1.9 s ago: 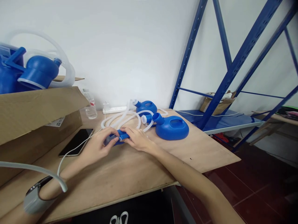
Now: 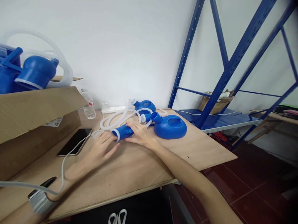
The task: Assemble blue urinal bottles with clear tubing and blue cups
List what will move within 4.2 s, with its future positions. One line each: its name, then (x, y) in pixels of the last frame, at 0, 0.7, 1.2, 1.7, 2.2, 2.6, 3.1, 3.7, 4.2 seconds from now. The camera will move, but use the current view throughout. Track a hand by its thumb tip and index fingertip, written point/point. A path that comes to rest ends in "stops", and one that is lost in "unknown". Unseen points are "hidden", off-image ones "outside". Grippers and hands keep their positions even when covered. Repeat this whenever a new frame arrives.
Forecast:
blue cup with handle: (123, 132) (121, 136) (122, 131) (120, 132) (121, 135) (130, 126) (131, 123) (132, 129) (132, 129)
white cup sealing ring: (116, 135) (109, 136) (112, 132) (111, 133) (114, 135) (124, 125) (129, 117) (131, 124) (130, 125)
left hand: (116, 143)/(117, 142) (113, 140)/(108, 145) (110, 137)/(111, 134) (113, 138)/(113, 124) (117, 140)/(114, 125) (126, 129)/(127, 115) (133, 129)/(131, 112) (128, 130)/(131, 117) (122, 124)/(129, 116)
right hand: (125, 138)/(124, 126) (125, 140)/(121, 132) (123, 137)/(124, 125) (120, 140)/(122, 126) (116, 143)/(117, 128) (124, 131)/(125, 118) (129, 126)/(135, 110) (129, 134)/(133, 120) (126, 135)/(134, 119)

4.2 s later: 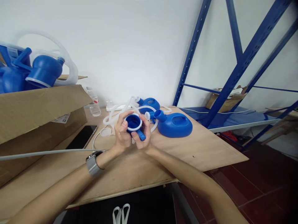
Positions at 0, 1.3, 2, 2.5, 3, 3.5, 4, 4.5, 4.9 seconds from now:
blue cup with handle: (135, 126) (129, 128) (134, 126) (131, 128) (126, 130) (126, 129) (124, 130) (123, 132) (123, 133)
translucent round lid with strap: (106, 132) (102, 125) (125, 124) (121, 128) (118, 132) (116, 132) (114, 131) (113, 133) (115, 134)
white cup sealing ring: (133, 122) (121, 127) hidden hidden hidden hidden hidden hidden hidden
left hand: (125, 121)/(132, 114) (104, 118)/(109, 119) (129, 133)/(127, 112) (128, 135)/(128, 117) (127, 134)/(124, 125) (120, 126)/(122, 131) (124, 128)/(120, 134) (124, 129)/(121, 132) (124, 132)/(126, 131)
right hand: (129, 132)/(137, 116) (126, 133)/(125, 120) (127, 130)/(127, 120) (125, 133)/(124, 123) (128, 126)/(122, 122) (130, 123)/(123, 122) (125, 133)/(122, 125) (125, 137)/(121, 127) (126, 135)/(121, 124)

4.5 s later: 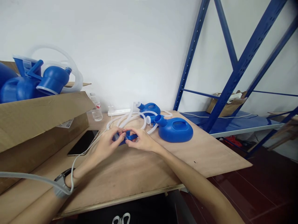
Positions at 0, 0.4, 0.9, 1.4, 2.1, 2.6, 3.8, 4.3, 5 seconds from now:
blue cup with handle: (124, 137) (124, 137) (125, 138) (125, 139) (121, 132) (113, 136) (107, 138) stops
translucent round lid with strap: (115, 138) (117, 139) hidden hidden (108, 132) hidden (96, 141) stops
blue urinal bottle: (176, 130) (176, 130) (176, 130) (176, 130) (176, 130) (176, 130) (176, 130) (175, 133) (175, 137)
translucent tube cap with tab: (134, 141) (134, 141) (134, 141) (134, 141) (134, 141) (131, 140) (149, 119) (156, 121) (160, 125)
left hand: (125, 134)/(123, 137) (125, 136)/(127, 136) (125, 136)/(126, 135) (124, 135)/(124, 136) (115, 126)/(116, 126) (116, 132)/(116, 130) (150, 125)/(147, 110) (156, 126)/(158, 115) (157, 131)/(161, 120)
right hand: (126, 142)/(122, 131) (127, 140)/(122, 129) (129, 140)/(120, 129) (127, 142)/(119, 128) (126, 137)/(126, 118) (126, 144)/(129, 136) (158, 117)/(157, 105) unknown

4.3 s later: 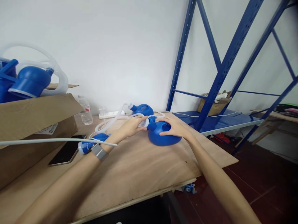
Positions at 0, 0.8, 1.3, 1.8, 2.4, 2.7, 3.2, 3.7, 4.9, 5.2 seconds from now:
translucent tube cap with tab: (145, 123) (147, 127) (147, 126) (146, 127) (145, 129) (145, 130) (146, 129) (145, 129) (145, 127) (142, 124)
left hand: (147, 128)/(149, 116) (148, 132)/(152, 121) (148, 132)/(152, 121) (148, 135)/(152, 122) (148, 122)/(149, 126) (147, 123)/(147, 128) (145, 129)/(148, 129) (145, 133)/(147, 125) (150, 136)/(152, 123) (147, 131)/(148, 120)

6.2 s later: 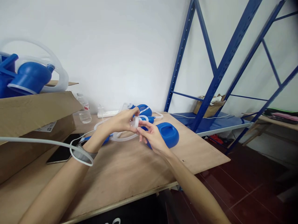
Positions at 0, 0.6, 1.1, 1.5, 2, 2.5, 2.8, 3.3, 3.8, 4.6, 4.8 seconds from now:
blue urinal bottle: (163, 135) (163, 135) (163, 135) (163, 135) (163, 135) (163, 135) (163, 135) (166, 136) (170, 137) (177, 136) (177, 137)
clear flexible tubing: (116, 132) (116, 132) (115, 130) (115, 130) (118, 130) (114, 125) stops
translucent tube cap with tab: (135, 122) (129, 120) (124, 116) (128, 115) (121, 113) (145, 147) stops
white bottle sealing ring: hidden hidden hidden hidden (141, 113) (148, 115) (148, 115) (153, 128) (157, 128) (170, 123) (169, 123)
left hand: (140, 132)/(138, 118) (130, 128)/(132, 117) (131, 124)/(128, 110) (131, 121)/(129, 110) (126, 121)/(124, 108) (146, 126)/(150, 110) (145, 121)/(149, 110) (154, 133)/(156, 123) (160, 133)/(162, 123) (174, 129)/(176, 118) (171, 130)/(173, 117)
right hand: (137, 127)/(136, 122) (126, 120)/(128, 124) (127, 118)/(126, 117) (124, 115)/(124, 120) (141, 110)/(139, 116) (146, 115)/(144, 117) (143, 114)/(141, 112) (154, 134)/(155, 126) (158, 136)/(159, 128) (170, 131)/(170, 124) (168, 131)/(168, 126)

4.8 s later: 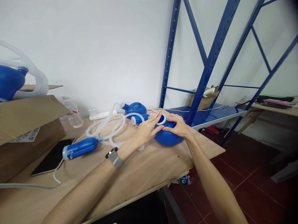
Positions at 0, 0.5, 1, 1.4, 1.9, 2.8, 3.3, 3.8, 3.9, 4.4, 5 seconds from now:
blue urinal bottle: (169, 133) (159, 133) (139, 130) (137, 131) (139, 130) (137, 129) (136, 128) (158, 127) (159, 128) (158, 130) (157, 135)
clear flexible tubing: (108, 126) (108, 126) (108, 126) (108, 126) (108, 126) (108, 126) (108, 126) (108, 126) (107, 127) (102, 128) (106, 128)
translucent tube cap with tab: (141, 146) (141, 146) (141, 146) (141, 146) (141, 146) (141, 146) (141, 146) (133, 142) (134, 143) (128, 122) (136, 126)
white bottle sealing ring: (161, 119) (154, 119) (133, 104) (135, 105) (137, 105) (142, 112) (139, 110) (144, 119) (144, 120) (143, 122) hidden
left hand: (162, 127)/(164, 113) (153, 125)/(158, 112) (140, 112)/(133, 96) (140, 109)/(138, 100) (144, 109)/(138, 99) (148, 117)/(142, 104) (145, 115)/(139, 103) (141, 144)/(137, 125) (140, 148)/(137, 133) (137, 126)/(132, 118) (141, 133)/(143, 118)
right hand: (160, 128)/(161, 123) (151, 126)/(153, 120) (137, 114)/(137, 98) (137, 113)/(138, 100) (146, 103)/(139, 99) (145, 102)/(140, 99) (136, 101)/(133, 102) (142, 110)/(141, 110) (142, 110)/(141, 111) (158, 123)/(155, 116) (154, 129)/(154, 121)

